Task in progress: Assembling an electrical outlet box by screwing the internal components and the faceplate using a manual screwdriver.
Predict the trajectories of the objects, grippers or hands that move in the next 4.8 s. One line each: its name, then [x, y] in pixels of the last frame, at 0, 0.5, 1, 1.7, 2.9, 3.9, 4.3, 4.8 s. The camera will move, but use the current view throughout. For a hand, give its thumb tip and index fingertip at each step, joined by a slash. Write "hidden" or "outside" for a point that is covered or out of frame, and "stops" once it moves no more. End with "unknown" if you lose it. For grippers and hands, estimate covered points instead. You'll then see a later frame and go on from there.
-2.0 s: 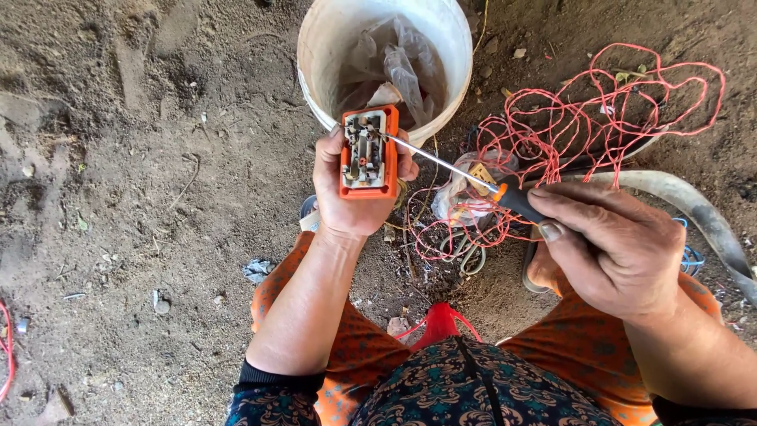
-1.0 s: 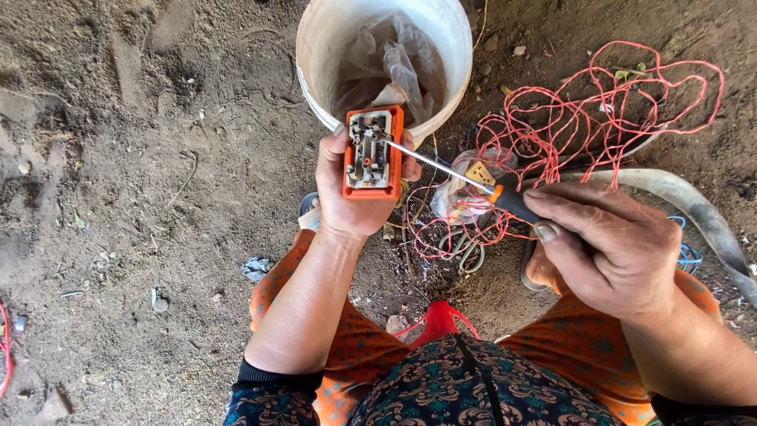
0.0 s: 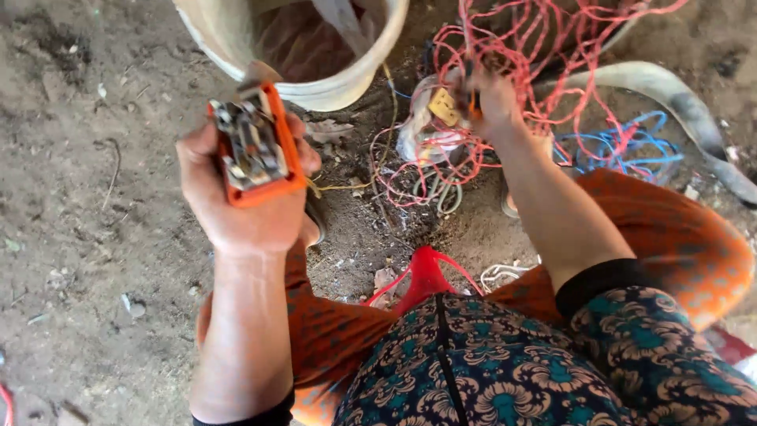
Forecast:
orange outlet box base: [255, 143] [230, 135] [248, 146] [390, 209] [417, 199] [463, 131] [458, 139] [460, 156]
yellow socket faceplate: [445, 106] [444, 99] [452, 94] [447, 146] [470, 182] [476, 122] [467, 136] [482, 141]
orange and black screwdriver: [470, 73] [457, 91] [459, 89] [478, 142] [494, 202] [519, 145] [498, 160] [528, 118]
left hand: [212, 122]/[262, 86] [194, 116]/[247, 102] [216, 125]/[269, 106] [381, 191]/[394, 173] [413, 184]/[433, 168] [395, 84]/[455, 45] [399, 97]/[458, 64] [396, 88]/[481, 60]
right hand: [465, 74]/[469, 77] [453, 116]/[461, 96] [443, 111]/[464, 95] [453, 172]/[487, 138] [477, 214]/[490, 157] [488, 160]/[515, 95] [473, 169]/[502, 110] [500, 165]/[514, 114]

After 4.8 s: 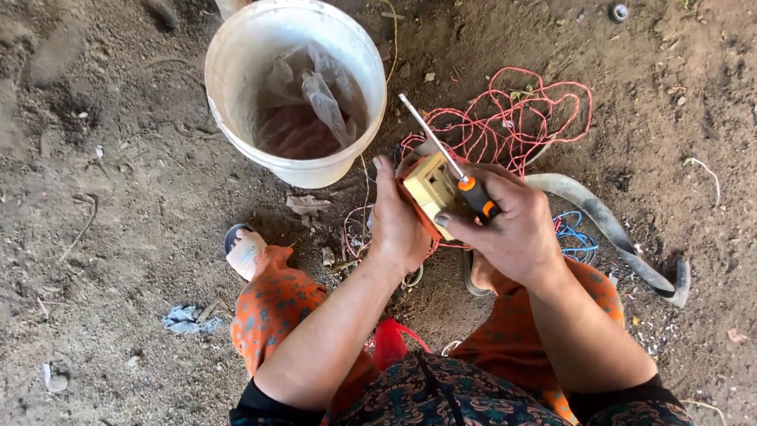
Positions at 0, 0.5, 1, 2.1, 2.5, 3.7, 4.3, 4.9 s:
orange outlet box base: [421, 209] hidden hidden [383, 193] [380, 196] [410, 222] [401, 195] [408, 205]
yellow socket faceplate: [435, 193] [403, 195] [400, 200] [391, 188] [399, 184] [401, 189] [377, 204] [386, 219]
orange and black screwdriver: [465, 182] [426, 200] [456, 193] [433, 204] [449, 196] [463, 205] [429, 202] [429, 200]
left hand: [378, 157]/[435, 148] [360, 167]/[400, 156] [353, 158]/[418, 158] [319, 157]/[373, 142] [337, 165]/[380, 132] [378, 179]/[406, 170] [351, 169]/[388, 160] [345, 182]/[396, 176]
right hand: [449, 213]/[456, 180] [411, 225]/[423, 180] [429, 225]/[431, 178] [395, 223]/[417, 173] [407, 226]/[428, 180] [430, 245]/[446, 186] [403, 247]/[416, 191] [394, 244]/[414, 199]

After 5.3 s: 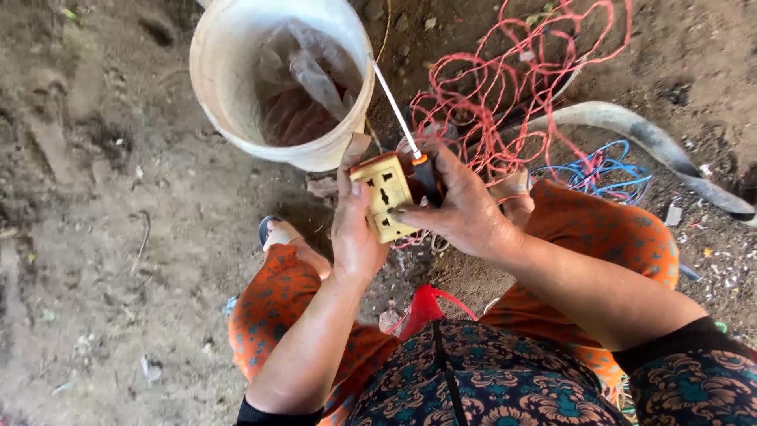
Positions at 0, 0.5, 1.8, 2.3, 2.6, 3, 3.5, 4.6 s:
orange outlet box base: [378, 162] [416, 145] [487, 99] [463, 154] [434, 127] [405, 98] [315, 61] [293, 44]
yellow socket faceplate: [386, 199] [412, 185] [511, 76] [492, 125] [415, 150] [407, 137] [329, 98] [304, 75]
orange and black screwdriver: [420, 160] [456, 136] [546, 129] [527, 61] [464, 86] [447, 79] [470, 103] [369, 170]
left hand: [361, 190]/[369, 153] [410, 209]/[397, 134] outside [361, 329]/[363, 268] [393, 137]/[403, 121] [378, 117]/[408, 107] [295, 90]/[307, 56] [276, 87]/[278, 30]
right hand: [385, 208]/[401, 155] [427, 191]/[431, 136] [529, 76]/[498, 77] [525, 105]/[497, 97] [428, 147]/[428, 80] [446, 122]/[456, 50] [554, 162]/[526, 171] [383, 229]/[390, 219]

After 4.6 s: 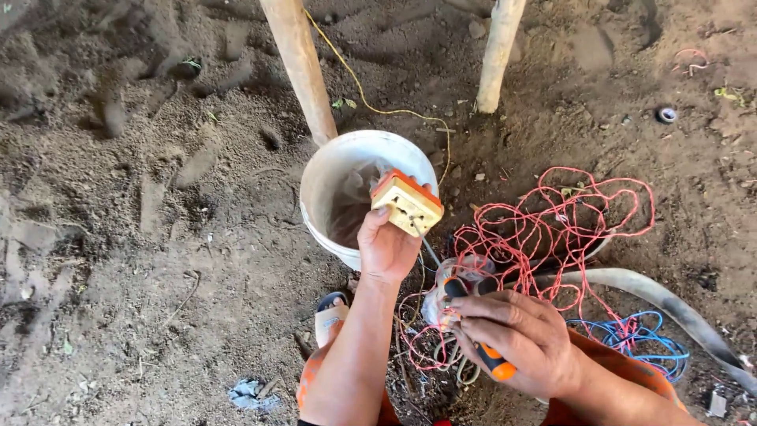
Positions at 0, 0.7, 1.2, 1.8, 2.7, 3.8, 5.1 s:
orange outlet box base: [406, 186] [404, 195] [403, 195] [406, 193] [392, 187] hidden [378, 200]
yellow socket faceplate: [407, 206] [400, 215] [401, 216] [406, 216] [402, 210] [405, 220] [391, 231]
orange and black screwdriver: [453, 285] [450, 291] [446, 289] [454, 278] [459, 260] [502, 240] [495, 275]
left hand: [388, 210]/[396, 175] [360, 201]/[391, 182] [360, 204]/[390, 181] [365, 203]/[394, 182] [358, 200]/[380, 181] [366, 211]/[391, 178] [347, 217]/[392, 192]
right hand: [454, 334]/[465, 326] [453, 337]/[462, 333] [450, 336]/[461, 329] [455, 326]/[476, 314] [469, 302]/[477, 274] [548, 269]/[551, 236] [533, 303]/[530, 278]

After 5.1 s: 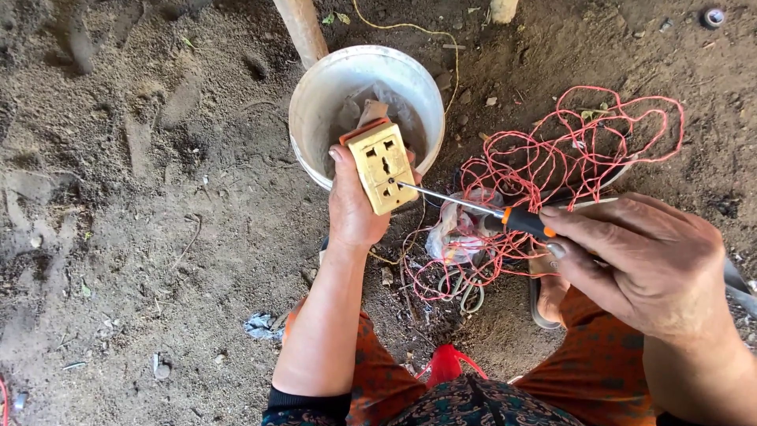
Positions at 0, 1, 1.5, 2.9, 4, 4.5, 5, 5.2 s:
orange outlet box base: [368, 131] [353, 135] [346, 137] [354, 139] [356, 135] [352, 132] [353, 130] [358, 129]
orange and black screwdriver: [505, 215] [445, 198] [483, 230] [488, 225] [484, 221] [477, 220] [484, 211] [483, 216]
left hand: [331, 152]/[385, 121] [347, 154]/[407, 135] [314, 161]/[365, 125] [347, 157]/[362, 119] [342, 155]/[358, 115] [350, 160]/[351, 173] [343, 148]/[362, 121] [348, 148]/[373, 142]
right hand: [550, 247]/[549, 219] [483, 239]/[472, 201] [526, 266]/[522, 238] [518, 264]/[509, 221] [512, 250]/[504, 214] [508, 248]/[496, 216] [510, 236]/[500, 206] [499, 247]/[497, 207]

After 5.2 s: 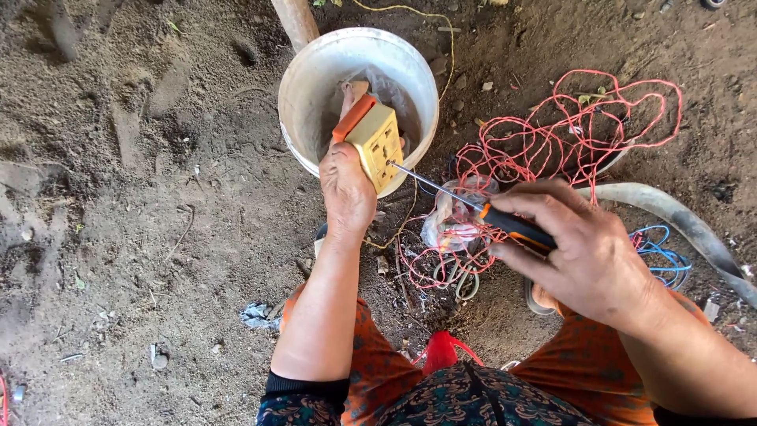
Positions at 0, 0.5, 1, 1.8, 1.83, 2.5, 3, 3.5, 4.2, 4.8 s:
orange outlet box base: [352, 120] [352, 118] [433, 143] [423, 156] [422, 155] [427, 166] [440, 197] [402, 210] [441, 203] [429, 214]
yellow socket faceplate: [378, 148] [372, 156] [450, 179] [452, 157] [451, 157] [467, 178] [482, 202] [439, 209] [470, 206] [453, 209]
orange and black screwdriver: [484, 211] [511, 211] [496, 148] [488, 154] [486, 154] [501, 173] [528, 197] [510, 193] [518, 206] [489, 208]
left hand: [342, 140]/[368, 133] [314, 141]/[377, 104] [413, 152]/[463, 134] [450, 180]/[418, 114] [450, 183]/[419, 114] [459, 203]/[462, 169] [444, 235]/[462, 158] [376, 173]/[433, 155] [425, 205]/[460, 169] [406, 202]/[442, 170]
right hand: [500, 243]/[498, 202] [534, 232]/[522, 194] [462, 197]/[481, 166] [450, 202]/[479, 158] [449, 205]/[479, 157] [469, 216]/[495, 164] [482, 230]/[497, 172] [470, 238]/[485, 158] [490, 224]/[509, 213] [478, 212]/[481, 195]

